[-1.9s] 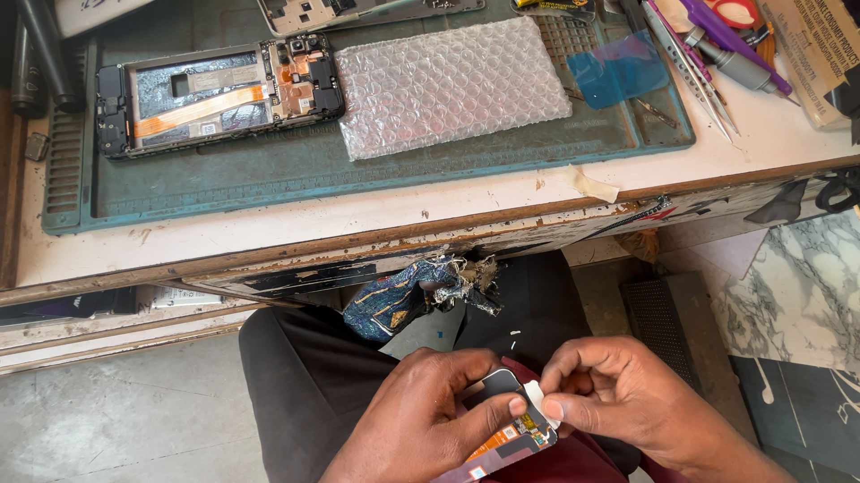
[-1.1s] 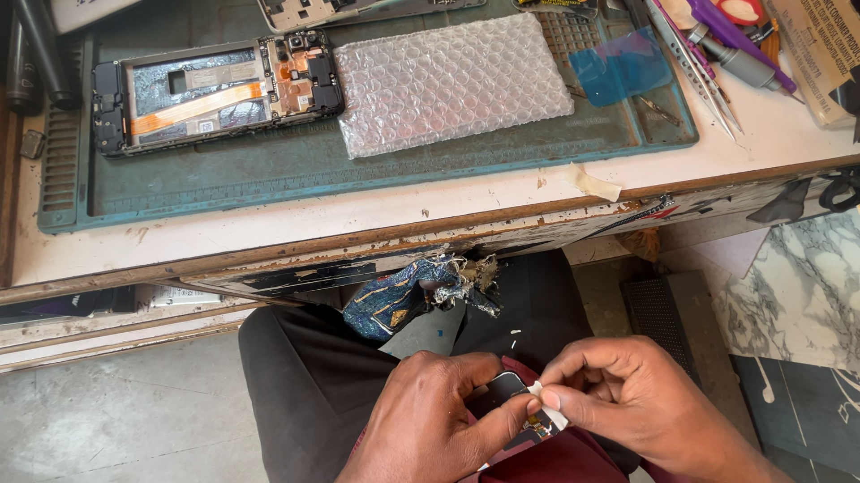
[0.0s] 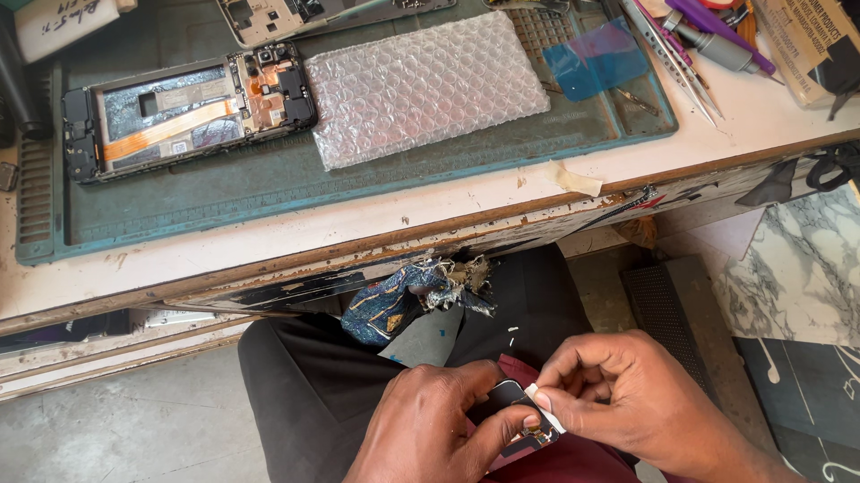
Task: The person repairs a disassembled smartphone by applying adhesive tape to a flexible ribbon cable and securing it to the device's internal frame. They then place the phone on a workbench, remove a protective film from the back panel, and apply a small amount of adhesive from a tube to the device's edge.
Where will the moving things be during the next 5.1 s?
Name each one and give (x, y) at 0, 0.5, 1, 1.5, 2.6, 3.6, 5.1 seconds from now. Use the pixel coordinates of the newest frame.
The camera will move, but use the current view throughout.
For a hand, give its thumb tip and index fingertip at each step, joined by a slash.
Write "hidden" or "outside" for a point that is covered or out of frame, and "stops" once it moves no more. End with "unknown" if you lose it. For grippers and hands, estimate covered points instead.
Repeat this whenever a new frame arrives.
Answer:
phone display panel with orange ribbon cable: (494, 437) (492, 439) (492, 438) (502, 431) (504, 418) (495, 419) (488, 420)
strip of white adhesive tape: (546, 408) (542, 406) (544, 409) (555, 418) (545, 396) (541, 390) (534, 386)
left hand: (529, 416)/(479, 429) (528, 418)/(483, 422) (527, 418)/(487, 423) (532, 415)/(477, 416) (537, 402)/(480, 412) (524, 394)/(479, 411) (515, 390)/(479, 403)
right hand: (548, 404)/(540, 396) (548, 405)/(541, 399) (546, 409)/(543, 405) (561, 419)/(555, 406) (552, 403)/(551, 392) (550, 398)/(543, 400) (552, 409)/(553, 414)

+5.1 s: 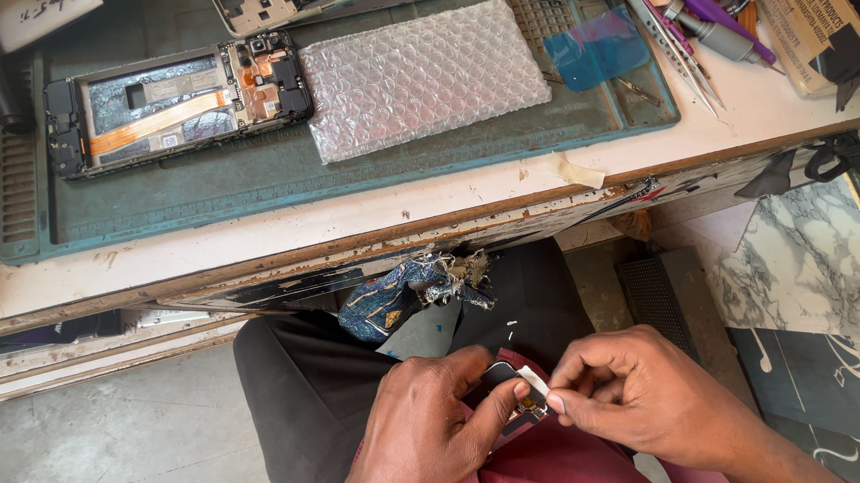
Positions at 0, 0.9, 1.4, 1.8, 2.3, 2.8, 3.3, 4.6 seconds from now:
strip of white adhesive tape: (536, 382) (535, 382) (535, 382) (534, 383) (532, 379) (530, 378) (524, 349) (523, 347)
left hand: (519, 387)/(482, 400) (519, 385)/(482, 406) (520, 389)/(482, 407) (519, 389)/(485, 405) (520, 394)/(483, 413) (519, 387)/(478, 409) (503, 352)/(467, 385) (500, 354)/(499, 363)
right hand: (555, 405)/(556, 410) (554, 392)/(547, 386) (550, 392)/(540, 386) (545, 395)/(537, 380) (543, 393)/(535, 383) (536, 390)/(536, 386) (562, 378)/(538, 355) (553, 370)/(528, 345)

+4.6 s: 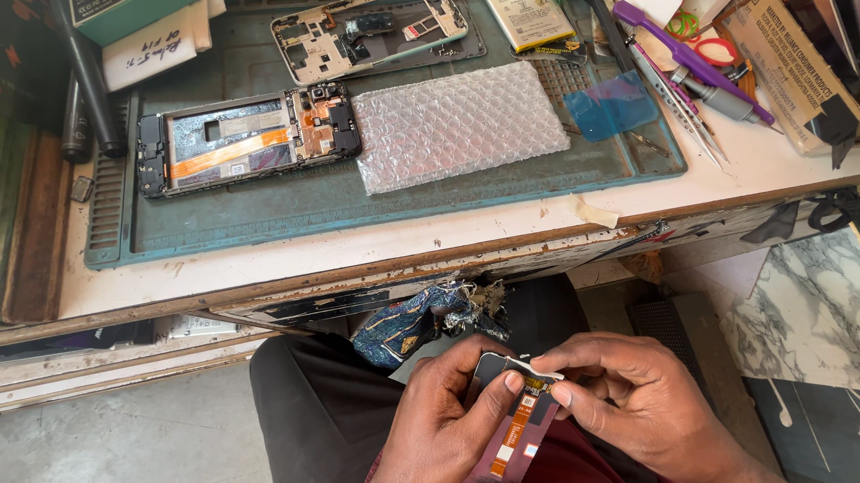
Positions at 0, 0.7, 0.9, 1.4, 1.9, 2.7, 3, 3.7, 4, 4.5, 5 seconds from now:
phone display panel with orange ribbon cable: (500, 440) (499, 444) (500, 443) (505, 449) (509, 450) (528, 446) (543, 456) (542, 443) (533, 435) (536, 438) (538, 440)
strip of white adhesive tape: (536, 370) (536, 381) (536, 380) (536, 384) (531, 387) (539, 434) (550, 445) (546, 428) stops
left hand: (516, 374)/(514, 384) (515, 364)/(504, 394) (515, 364)/(502, 393) (522, 372)/(498, 407) (537, 395)/(508, 396) (559, 442)/(512, 429) (567, 448)/(527, 429) (558, 428)/(514, 419) stops
right hand: (565, 394)/(541, 368) (554, 403)/(529, 368) (564, 406)/(536, 359) (555, 393)/(545, 380) (559, 418)/(542, 375) (576, 444)/(580, 428) (582, 451)/(582, 427) (568, 431)/(575, 413) (567, 416)/(578, 406) (565, 426)/(572, 413) (559, 417)/(579, 410)

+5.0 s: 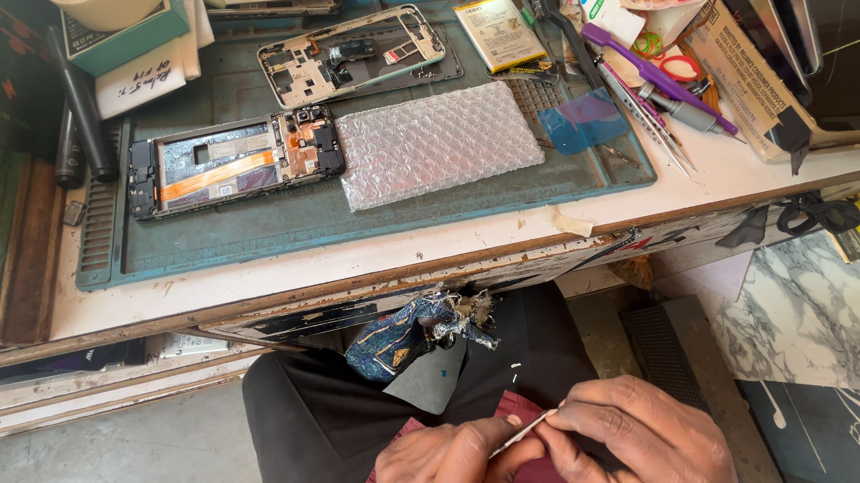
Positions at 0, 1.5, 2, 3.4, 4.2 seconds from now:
phone display panel with orange ribbon cable: (521, 445) (509, 448) (516, 449) (504, 438) (507, 439)
strip of white adhesive tape: (528, 429) (519, 430) (527, 433) (515, 413) (515, 414)
left hand: (538, 430)/(500, 423) (526, 433)/(511, 427) (534, 437)/(517, 426) (509, 420)/(496, 411) (506, 412)/(493, 412)
right hand: (543, 422)/(561, 415) (544, 444)/(542, 429) (547, 451)/(541, 431) (526, 429)/(513, 401) (536, 427)/(526, 413)

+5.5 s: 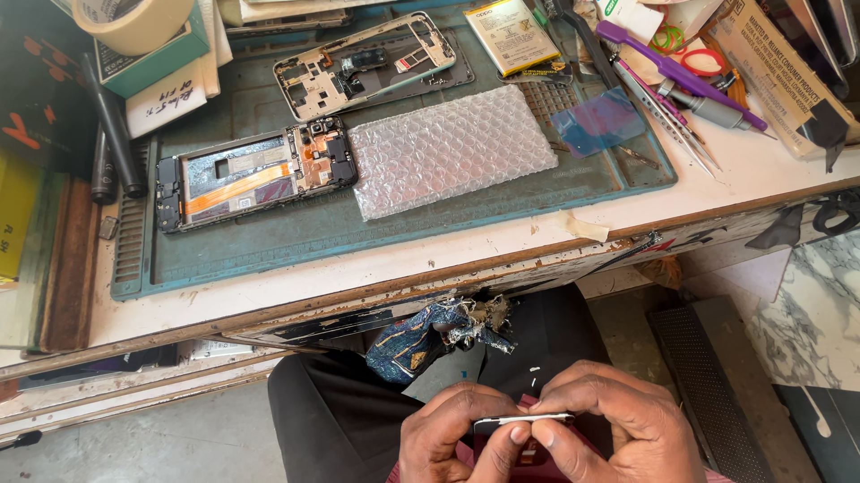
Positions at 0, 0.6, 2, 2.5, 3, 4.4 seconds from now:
phone display panel with orange ribbon cable: (521, 440) (529, 435) (536, 426) (527, 420) (522, 417) (529, 430)
strip of white adhesive tape: (532, 419) (534, 405) (545, 419) (548, 426) hidden (542, 413)
left hand: (526, 421)/(516, 414) (518, 411)/(515, 407) (541, 427)/(530, 423) (538, 429)/(534, 420) (539, 430)/(536, 429) (511, 414)/(511, 402)
right hand: (542, 428)/(542, 415) (545, 413)/(535, 404) (545, 423)/(534, 392) (547, 422)/(534, 390) (548, 427)/(533, 394) (553, 431)/(546, 404)

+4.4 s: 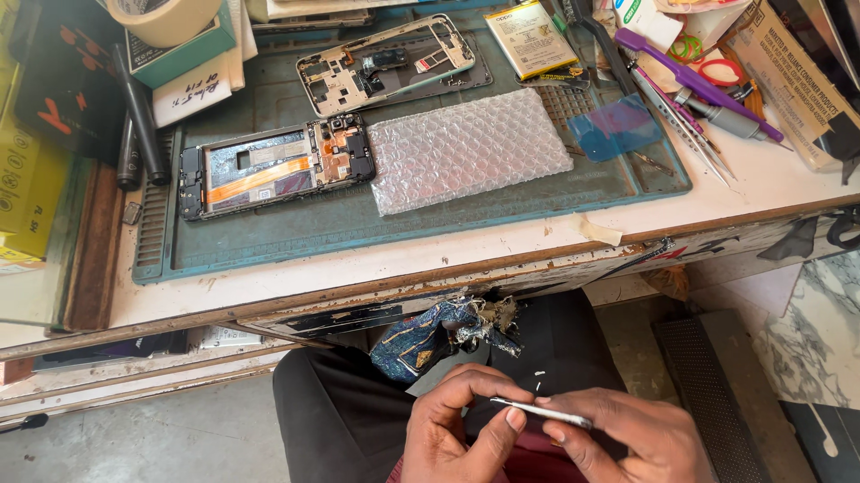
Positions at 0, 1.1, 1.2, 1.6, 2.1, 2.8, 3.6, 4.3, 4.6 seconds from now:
phone display panel with orange ribbon cable: (536, 429) (546, 434) (572, 438) (546, 385) (526, 396) (524, 344) (510, 146) (488, 148) (496, 152)
strip of white adhesive tape: (550, 413) (563, 415) (593, 390) (625, 301) (634, 357) (635, 360) (618, 132) (578, 129) hidden
left hand: (520, 412)/(519, 401) (531, 423)/(526, 383) (550, 453)/(529, 376) (513, 414)/(506, 393) (486, 394)/(493, 379) (445, 392)/(449, 313) (483, 398)/(465, 321) (485, 403)/(484, 374) (480, 397)/(475, 352)
right hand: (560, 432)/(554, 406) (571, 441)/(562, 422) (595, 423)/(595, 394) (644, 365)/(657, 248) (599, 430)/(528, 314) (575, 410)/(572, 284) (565, 198)/(534, 101) (540, 186)/(503, 127) (552, 191)/(500, 118)

